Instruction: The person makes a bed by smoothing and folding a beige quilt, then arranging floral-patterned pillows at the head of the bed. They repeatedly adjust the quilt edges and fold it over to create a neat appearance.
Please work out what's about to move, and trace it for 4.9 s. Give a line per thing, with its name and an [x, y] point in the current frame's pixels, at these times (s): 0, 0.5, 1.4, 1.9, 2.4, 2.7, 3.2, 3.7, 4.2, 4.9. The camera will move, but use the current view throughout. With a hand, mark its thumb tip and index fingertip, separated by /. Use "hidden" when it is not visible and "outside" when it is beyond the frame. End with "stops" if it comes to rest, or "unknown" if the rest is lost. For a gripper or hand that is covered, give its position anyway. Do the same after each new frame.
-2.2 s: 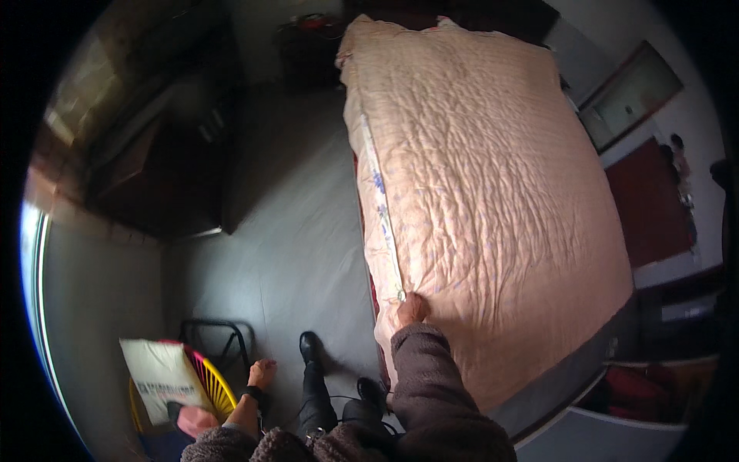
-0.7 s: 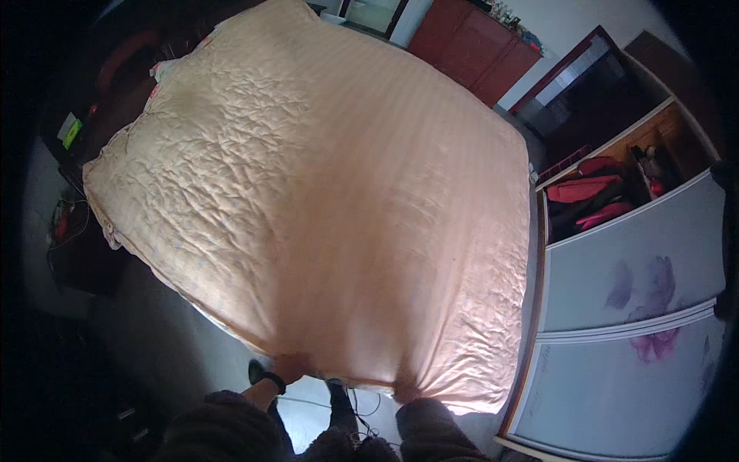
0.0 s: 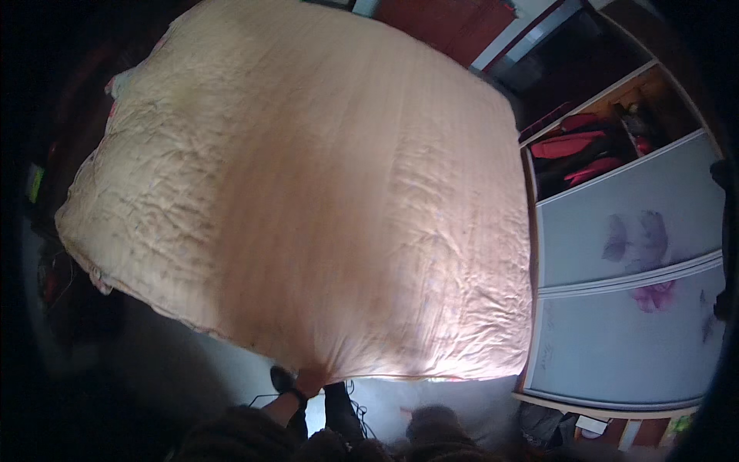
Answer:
beige quilt with floral underside: [323, 191] [376, 183] [435, 208] [379, 206] [293, 204] [276, 177] [251, 160] [259, 148] [208, 138] [180, 131]
left hand: [318, 381]/[322, 375] [330, 316]/[329, 278] [412, 298]/[417, 264] [365, 392]/[380, 377] [267, 325]/[263, 304] [209, 377]/[206, 367] [207, 246]/[207, 222] [151, 284]/[143, 259] [101, 211]/[90, 203] [90, 202]/[86, 195]
right hand: [399, 389]/[411, 374] [347, 251]/[359, 216] [506, 306]/[535, 308] [468, 391]/[480, 387] [339, 320]/[352, 294] [360, 358]/[371, 356] [217, 303]/[221, 276] [309, 263]/[337, 247] [282, 266]/[311, 263] [212, 206]/[225, 202]

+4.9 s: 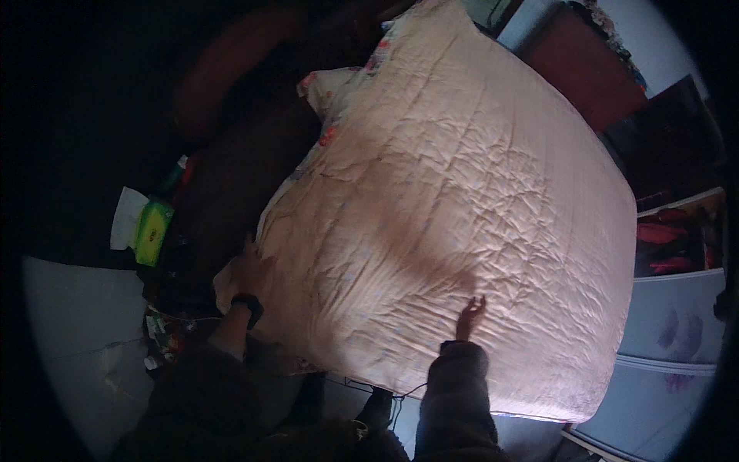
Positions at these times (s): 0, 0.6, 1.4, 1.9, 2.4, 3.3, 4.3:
beige quilt with floral underside: [456, 219] [438, 206] [452, 214] [477, 215] [460, 189] [459, 172] [486, 221]
left hand: [274, 260]/[258, 245] [211, 268]/[211, 275] [209, 291]/[201, 284] [358, 265]/[361, 223] [380, 270]/[368, 217] [382, 271]/[367, 225] [321, 281]/[307, 238]
right hand: [466, 298]/[476, 295] [353, 206]/[362, 190] [375, 268]/[389, 258] [409, 285]/[414, 272] [481, 229]/[493, 223] [469, 148]/[461, 149] [331, 346]/[336, 315]

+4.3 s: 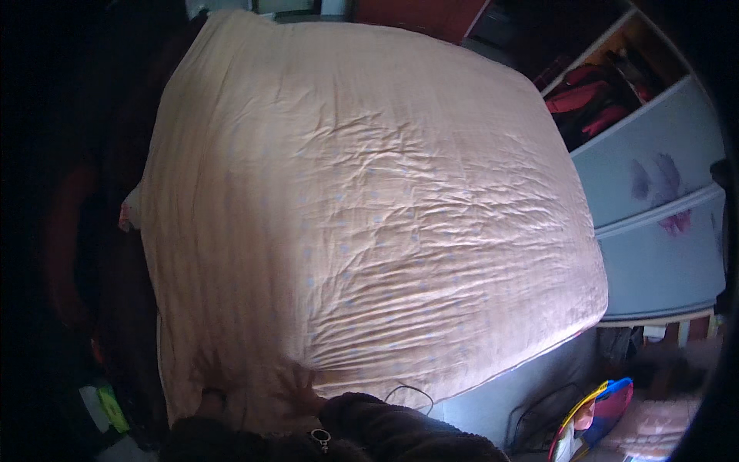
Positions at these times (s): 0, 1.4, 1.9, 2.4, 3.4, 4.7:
beige quilt with floral underside: [358, 214] [455, 236] [493, 230] [483, 217] [567, 235] [527, 194]
left hand: [244, 364]/[211, 336] [343, 390]/[337, 359] [445, 366]/[443, 334] [446, 351]/[435, 334] [593, 290]/[586, 280] [576, 266]/[571, 266]
right hand: [286, 412]/[274, 384] [518, 394]/[540, 386] [473, 353]/[484, 326] [552, 318]/[562, 296] [599, 303]/[597, 295] [576, 189]/[571, 192]

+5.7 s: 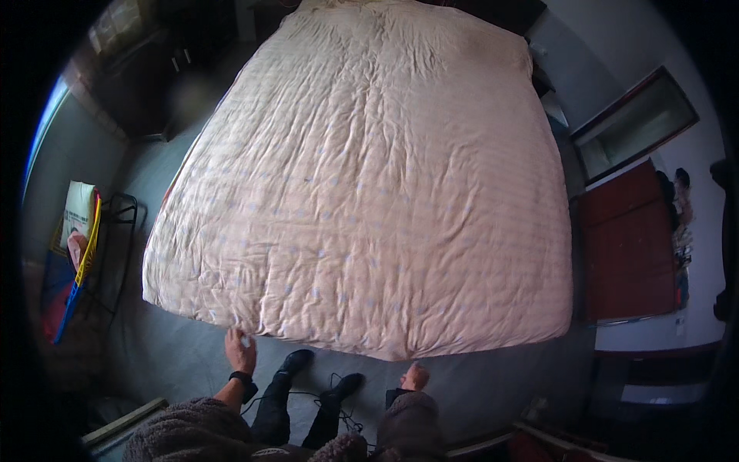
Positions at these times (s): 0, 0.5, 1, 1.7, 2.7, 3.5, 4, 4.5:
beige quilt with floral underside: [369, 173] [419, 205] [499, 222] [514, 198] [534, 180] [517, 137] [368, 132] [368, 132]
left hand: [249, 339]/[243, 335] [300, 331]/[303, 305] [448, 337]/[450, 310] [505, 334]/[500, 319] [558, 308]/[552, 310] [561, 222]/[556, 224] [539, 189]/[538, 193] [532, 109]/[527, 109]
right hand: [416, 356]/[415, 359] [435, 346]/[456, 332] [525, 337]/[515, 339] [550, 331]/[542, 335] [604, 298]/[603, 301] [605, 220]/[604, 223] [586, 151]/[586, 153] [561, 96]/[560, 98]

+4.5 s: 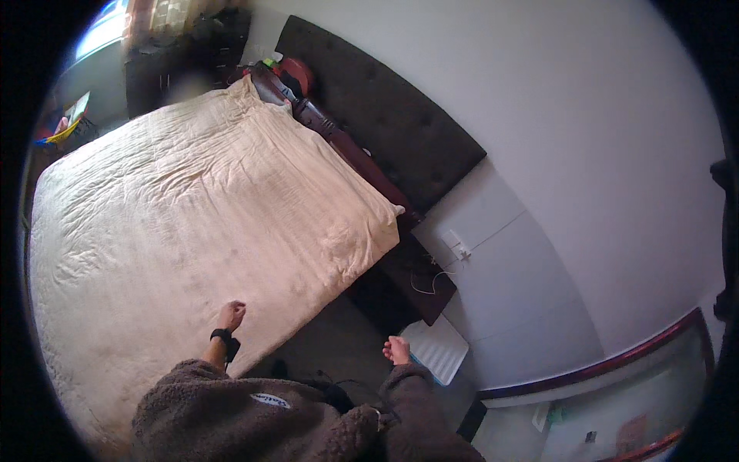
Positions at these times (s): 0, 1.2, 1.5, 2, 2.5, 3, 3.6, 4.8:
beige quilt with floral underside: [202, 231] [221, 216] [157, 247] [126, 282] [136, 277] [157, 241] [157, 246] [141, 254]
floral pillow: hidden [334, 204] [334, 204] [334, 204] [334, 204] [334, 204] [342, 186] [317, 209]
left hand: [243, 309]/[244, 306] [287, 303]/[283, 302] [243, 385]/[240, 384] [272, 447]/[269, 447] [254, 409]/[251, 406] [262, 347]/[245, 334] [285, 332]/[269, 327] [260, 350]/[255, 351]
right hand: [390, 335]/[388, 338] [358, 218]/[361, 216] [213, 243]/[218, 228] [202, 383]/[192, 373] [260, 347]/[249, 340] [357, 249]/[364, 251] [385, 161]/[376, 158] [319, 230]/[320, 234]

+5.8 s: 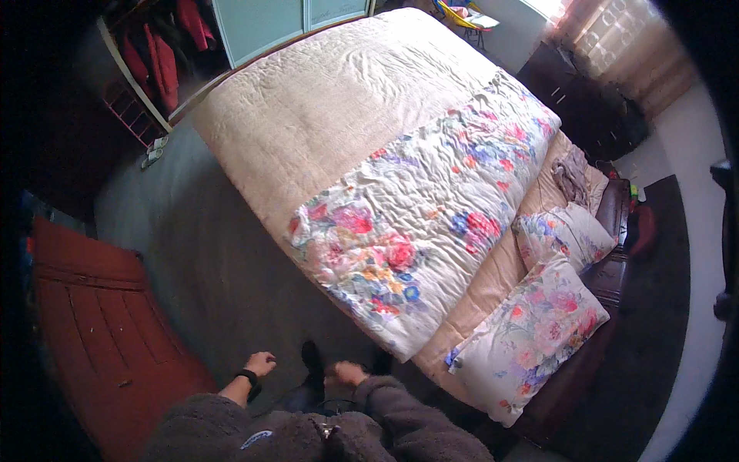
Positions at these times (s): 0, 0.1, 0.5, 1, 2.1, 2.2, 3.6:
beige quilt with floral underside: [381, 167] [381, 167] [381, 167] [376, 144] [374, 144] [373, 136] [404, 128]
left hand: [273, 363]/[273, 356] [248, 356]/[247, 352] [220, 358]/[220, 356] [189, 268]/[190, 265] [157, 157]/[159, 158] [155, 154]/[157, 156] [248, 43]/[249, 45]
right hand: [325, 369]/[329, 366] [335, 313]/[337, 309] [289, 268]/[299, 262] [284, 172]/[304, 161] [281, 115]/[292, 120] [268, 111]/[280, 113] [274, 81]/[277, 92]

